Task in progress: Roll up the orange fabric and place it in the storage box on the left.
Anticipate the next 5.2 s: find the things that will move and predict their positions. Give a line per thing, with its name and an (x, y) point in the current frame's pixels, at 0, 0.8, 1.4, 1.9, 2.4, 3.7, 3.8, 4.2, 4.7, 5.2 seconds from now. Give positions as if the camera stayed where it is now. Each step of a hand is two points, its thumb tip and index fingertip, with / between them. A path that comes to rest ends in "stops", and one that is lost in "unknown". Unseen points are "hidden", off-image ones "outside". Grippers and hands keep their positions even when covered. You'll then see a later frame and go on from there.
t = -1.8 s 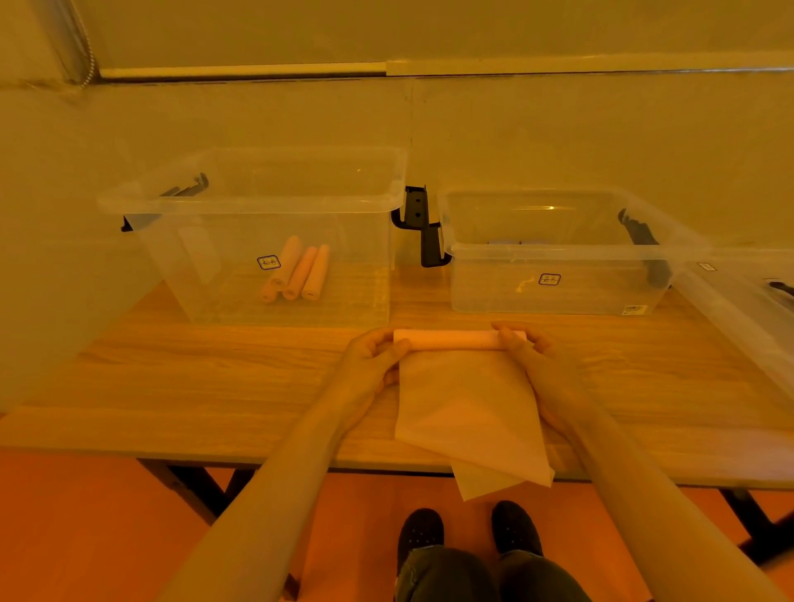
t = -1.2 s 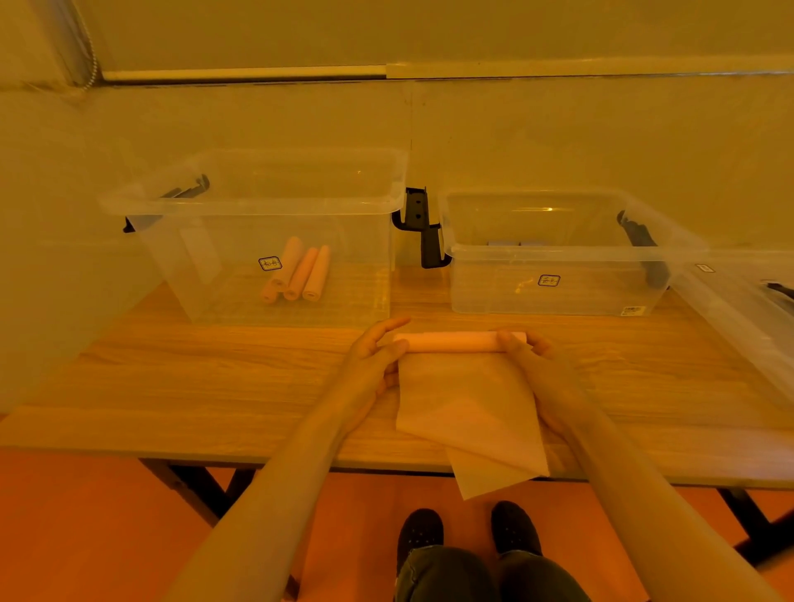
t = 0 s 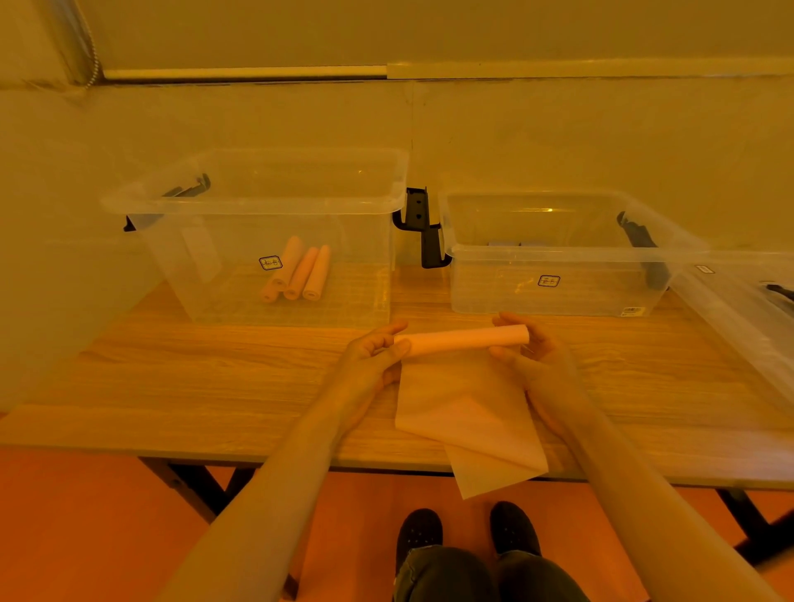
left hand: (411, 342)/(416, 330) (410, 335)/(411, 330) (405, 332)/(406, 326) (404, 345)/(404, 319) (404, 343)/(408, 328) (404, 339)/(406, 325) (408, 341)/(410, 328) (405, 342)/(408, 329) (415, 342)/(420, 326) (409, 336)/(414, 324)
right hand: (491, 348)/(495, 315) (494, 341)/(487, 325) (500, 331)/(488, 327) (493, 346)/(490, 320) (492, 349)/(490, 328) (490, 346)/(494, 321) (492, 346)/(490, 327) (493, 340)/(485, 326) (500, 336)/(492, 322) (502, 331)/(489, 327)

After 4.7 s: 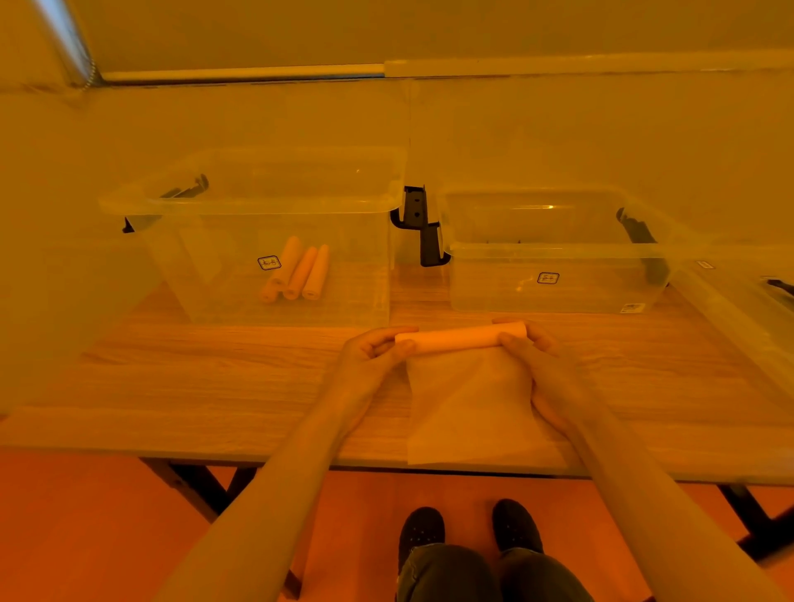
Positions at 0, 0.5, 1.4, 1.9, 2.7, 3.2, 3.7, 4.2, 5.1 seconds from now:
orange fabric roll: (463, 353) (460, 352) (457, 350) (456, 352) (454, 354) (453, 351) (455, 349) (457, 351) (427, 332)
left hand: (414, 341)/(419, 325) (408, 335)/(414, 323) (404, 331)/(412, 322) (407, 342)/(415, 331) (406, 339)/(414, 331) (407, 345)/(411, 329) (402, 337)/(409, 329) (407, 346)/(417, 335) (422, 352)/(416, 301)
right hand: (499, 334)/(491, 320) (501, 329)/(488, 324) (500, 330)/(484, 327) (491, 344)/(485, 330) (491, 344)/(482, 337) (494, 344)/(484, 336) (491, 347)/(486, 330) (494, 350)/(492, 327) (427, 319)/(448, 285)

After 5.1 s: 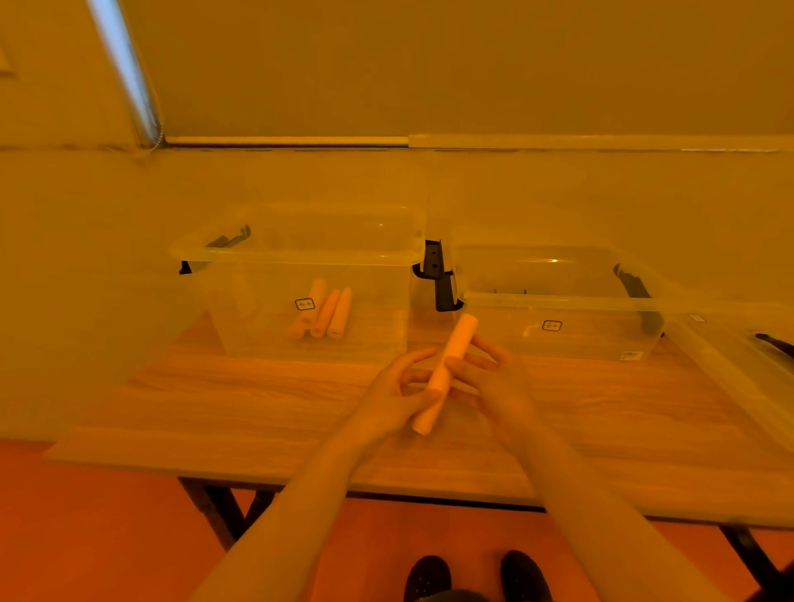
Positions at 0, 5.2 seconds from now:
orange fabric roll: (445, 374) (333, 298)
left hand: (441, 391)/(437, 345) (557, 150)/(556, 141)
right hand: (446, 361)/(464, 331) (593, 153)/(608, 150)

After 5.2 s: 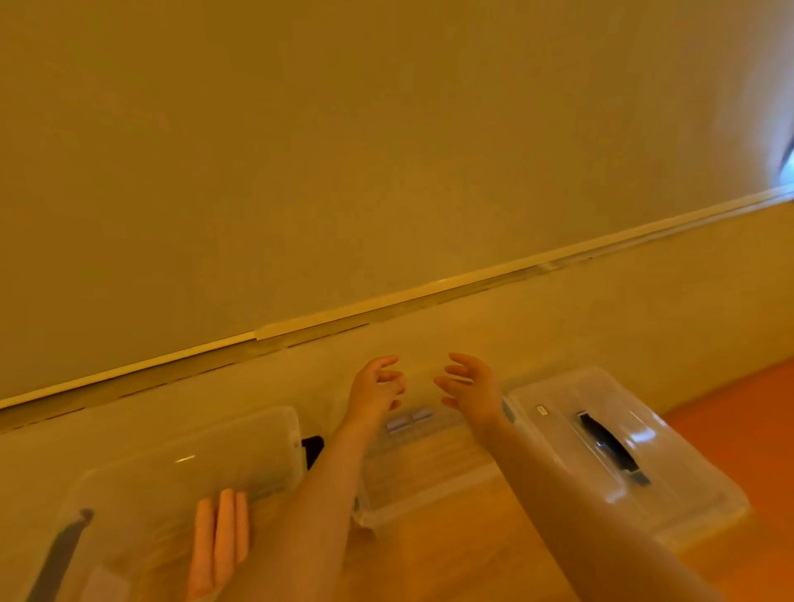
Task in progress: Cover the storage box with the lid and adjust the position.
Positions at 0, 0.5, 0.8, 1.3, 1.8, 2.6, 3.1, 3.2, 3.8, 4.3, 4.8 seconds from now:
large clear plastic lid with black handle: (617, 449) (617, 449) (617, 449) (616, 446) (607, 453) (624, 411) (549, 413) (529, 420) (462, 441) (463, 456) (464, 460)
left hand: (405, 379)/(402, 357) (552, 364)/(542, 347) (574, 373)/(561, 358) (569, 407)/(552, 393) (583, 446)/(551, 423) (607, 397)/(568, 378) (523, 406)/(483, 389) (502, 413)/(461, 395) (433, 438)/(392, 427) (434, 463)/(395, 453) (396, 430)/(368, 396)
right hand: (436, 378)/(448, 356) (612, 365)/(614, 348) (642, 382)/(641, 366) (633, 411)/(634, 390) (637, 441)/(641, 413) (644, 401)/(653, 368) (569, 398)/(571, 356) (548, 405)/(551, 363) (479, 423)/(483, 376) (475, 433)/(472, 378) (472, 433)/(470, 376)

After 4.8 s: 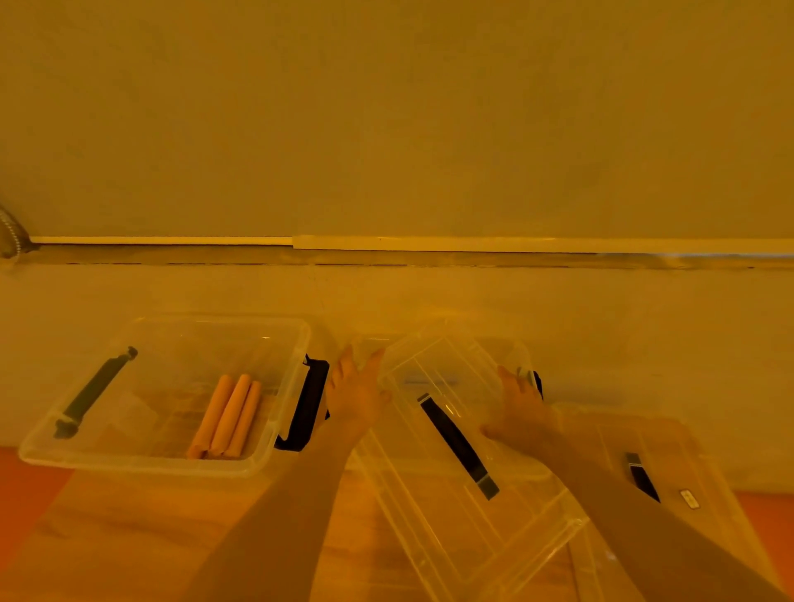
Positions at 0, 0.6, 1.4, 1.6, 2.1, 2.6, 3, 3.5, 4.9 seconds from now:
large clear plastic lid with black handle: (458, 447) (456, 450) (463, 458) (460, 456) (451, 421) (279, 392) (106, 409) (128, 399) (170, 386)
left hand: (393, 387)/(378, 342) (411, 423)/(399, 372) (423, 437)/(391, 382) (422, 436)/(387, 383) (410, 406)/(363, 358) (230, 384)/(171, 337) (65, 401)/(23, 361) (94, 395)/(70, 356) (144, 384)/(114, 344)
right hand: (478, 424)/(503, 362) (471, 420)/(480, 364) (530, 443)/(579, 427) (510, 444)/(575, 418) (498, 415)/(562, 363) (343, 366)/(403, 302) (179, 386)/(249, 328) (185, 380)/(249, 331) (221, 368)/(276, 331)

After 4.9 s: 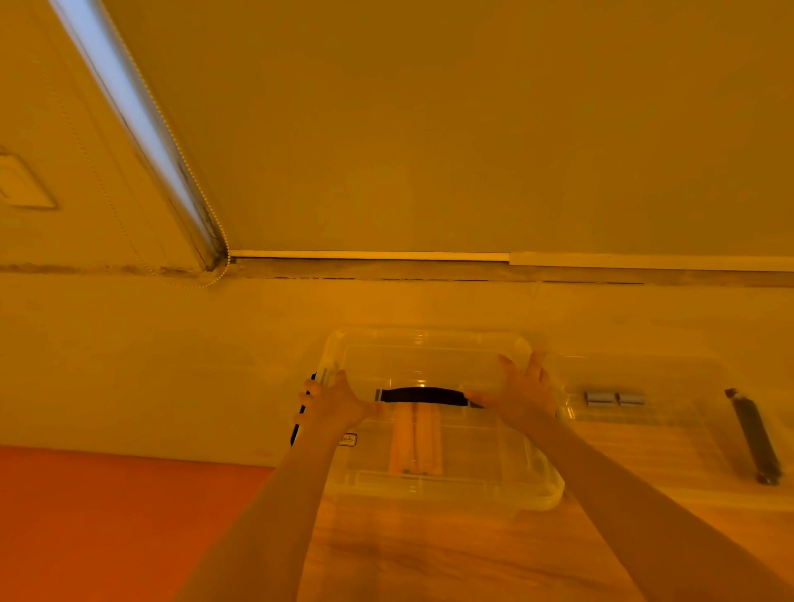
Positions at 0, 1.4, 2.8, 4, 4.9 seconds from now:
left hand: (388, 404)/(338, 361) (456, 392)/(417, 352) (321, 379)/(297, 350) (351, 383)/(321, 353) (349, 384)/(329, 362)
right hand: (466, 389)/(504, 350) (518, 383)/(543, 366) (370, 393)/(386, 378) (375, 398)/(390, 398) (373, 395)/(387, 394)

